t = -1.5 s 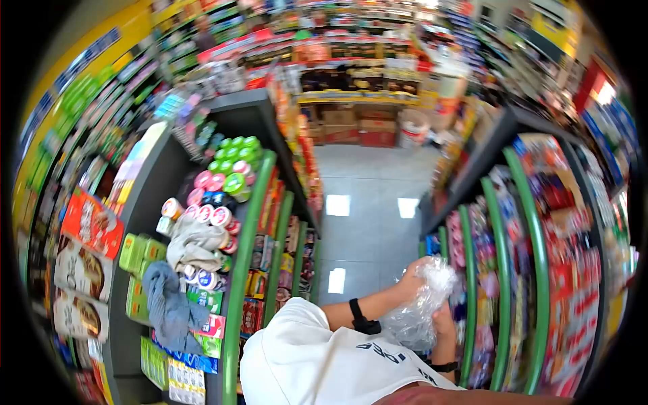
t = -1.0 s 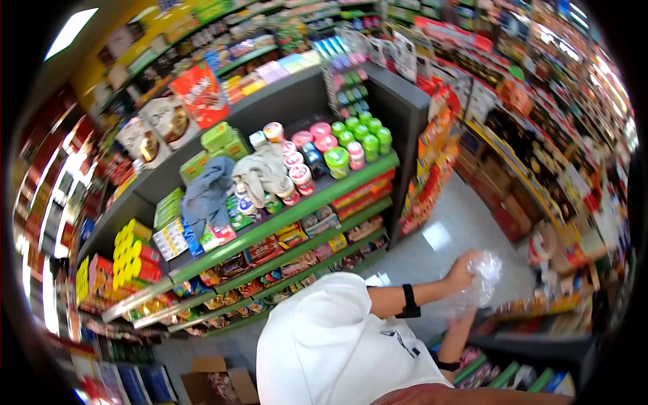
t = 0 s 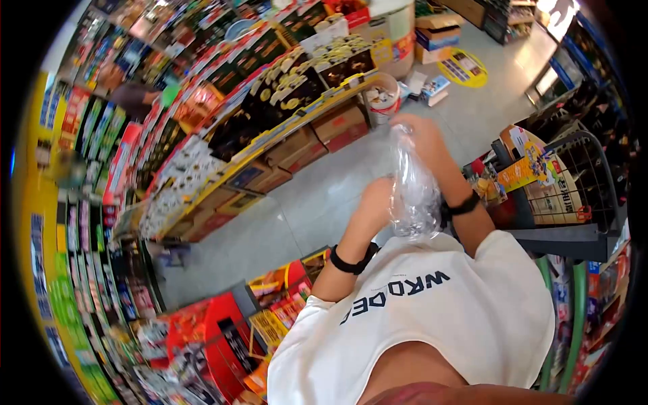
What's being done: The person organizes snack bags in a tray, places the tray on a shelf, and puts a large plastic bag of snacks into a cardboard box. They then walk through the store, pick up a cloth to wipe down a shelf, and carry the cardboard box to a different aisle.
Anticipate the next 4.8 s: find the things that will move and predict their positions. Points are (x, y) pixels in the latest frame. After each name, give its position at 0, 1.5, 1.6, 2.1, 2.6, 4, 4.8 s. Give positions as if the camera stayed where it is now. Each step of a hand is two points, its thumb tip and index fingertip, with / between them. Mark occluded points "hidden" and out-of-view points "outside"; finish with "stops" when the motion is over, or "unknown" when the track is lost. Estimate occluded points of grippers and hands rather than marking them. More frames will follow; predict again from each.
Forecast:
clear plastic bag: (413, 187) (371, 42) (381, 38) (420, 36) (405, 13) (402, 35) (379, 49)
left hand: (403, 198)/(401, 187) (361, 21)/(357, 17) (376, 12)/(374, 7) (428, 6)/outside outside (403, 22)/(404, 8) (363, 67)/(355, 66)
right hand: (399, 132)/(394, 119) (368, 10)/(361, 8) (382, 8)/(374, 6) (429, 13)/(415, 7) outside (407, 22)/(400, 19) (398, 61)/(397, 49)

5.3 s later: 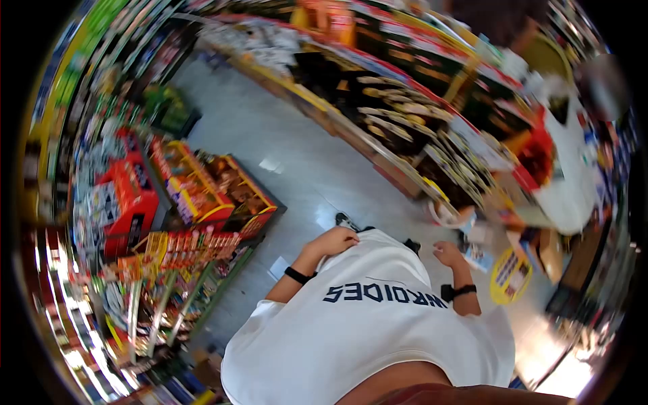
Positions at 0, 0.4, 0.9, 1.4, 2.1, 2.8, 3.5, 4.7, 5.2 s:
left hand: (356, 243)/(357, 239) (300, 218)/(304, 216) (259, 216)/(260, 216) (231, 156)/(236, 157) (180, 120)/(183, 122) (165, 131)/(169, 132) (144, 167)/(148, 167) (133, 210)/(135, 208) (124, 207)/(127, 206)
right hand: (434, 252)/(434, 245) (372, 205)/(377, 207) (285, 122)/(291, 127) (255, 95)/(261, 96) (221, 66)/(223, 66) (160, 91)/(162, 89) (145, 128)/(146, 126) (128, 189)/(128, 187) (126, 211)/(126, 210)

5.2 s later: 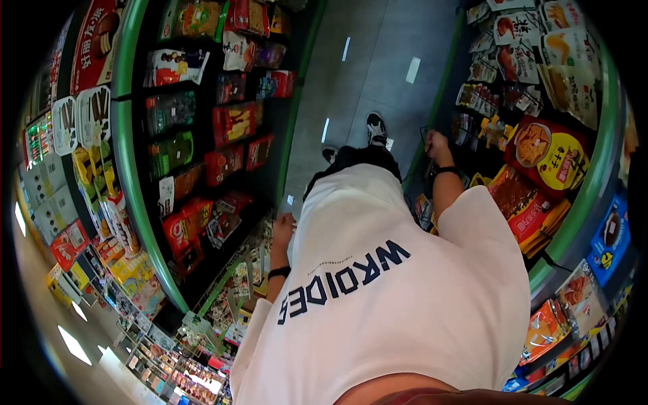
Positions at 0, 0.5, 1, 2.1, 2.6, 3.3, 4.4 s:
left hand: (290, 214)/(291, 212) (288, 217)/(291, 215) (295, 207)/(295, 206) (297, 228)/(300, 229) outside outside (349, 247)/(353, 243)
right hand: (428, 128)/(427, 131) (409, 155)/(411, 159) (400, 146)/(400, 152) (388, 144)/(390, 143) (363, 125)/(366, 125) (401, 94)/(403, 95) (340, 151)/(346, 150)

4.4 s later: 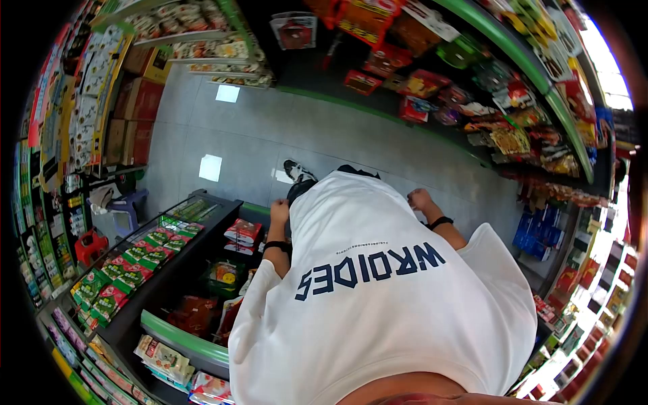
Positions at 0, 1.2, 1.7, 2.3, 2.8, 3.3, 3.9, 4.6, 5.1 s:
left hand: (284, 198)/(285, 200) (177, 143)/(178, 149) (144, 145)/(145, 147) (125, 141)/(128, 141) (97, 96)/(102, 95) (100, 76)/(106, 73) (136, 14)/(140, 14) outside/(148, 1) outside
right hand: (409, 192)/(408, 195) (270, 78)/(273, 83) (219, 108)/(222, 108) (179, 90)/(181, 92) (140, 66)/(143, 67) (158, 61)/(159, 62) (172, 26)/(172, 30) (123, 75)/(120, 74) (158, 44)/(160, 44)

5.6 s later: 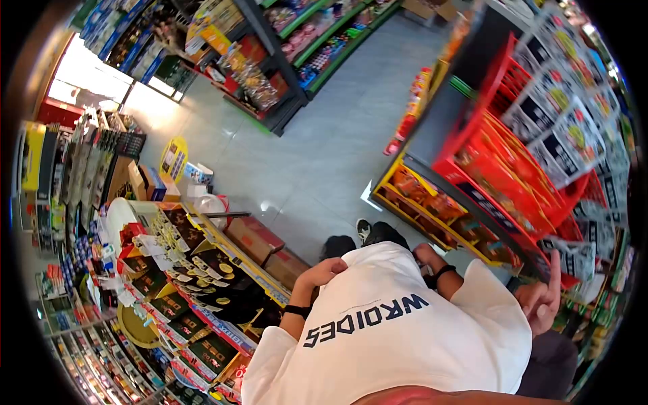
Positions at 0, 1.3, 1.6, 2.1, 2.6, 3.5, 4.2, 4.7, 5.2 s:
blue-grey cloth: hidden (522, 1) (522, 1) (522, 1) (522, 1) (522, 1) (520, 1) outside outside
off-white cloth: hidden (518, 11) (518, 11) (518, 11) (518, 11) (518, 11) (518, 5) outside outside
left hand: (345, 275)/(346, 268) (327, 88)/(331, 88) (339, 74)/(344, 77) (364, 33)/(370, 36) (387, 11)/(391, 12) outside outside/(427, 2) outside outside
right hand: (412, 250)/(411, 253) (368, 162)/(368, 163) (352, 172)/(349, 173) (377, 105)/(374, 107) (409, 70)/(406, 72) outside (523, 0)/(532, 2) outside outside

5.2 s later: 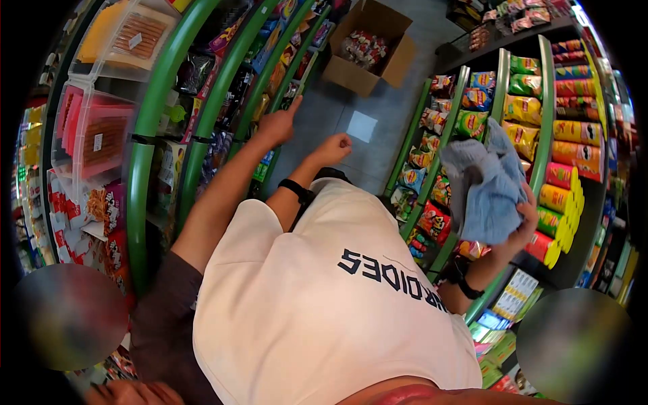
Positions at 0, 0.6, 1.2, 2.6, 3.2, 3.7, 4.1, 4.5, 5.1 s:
blue-grey cloth: (490, 187) (463, 90) (429, 69) (260, 257) (268, 377) outside outside outside outside
off-white cloth: (455, 187) (476, 119) (456, 83) (269, 238) (264, 364) outside outside outside outside
left hand: (350, 149)/(349, 144) (338, 164)/(333, 161) (325, 127)/(321, 126) (336, 317)/(335, 317) (288, 376)/(290, 378) outside outside outside outside
right hand: (504, 206)/(520, 203) (476, 94)/(479, 87) (448, 66)/(444, 57) (263, 257)/(250, 251) (263, 374)/(261, 374) outside outside outside outside

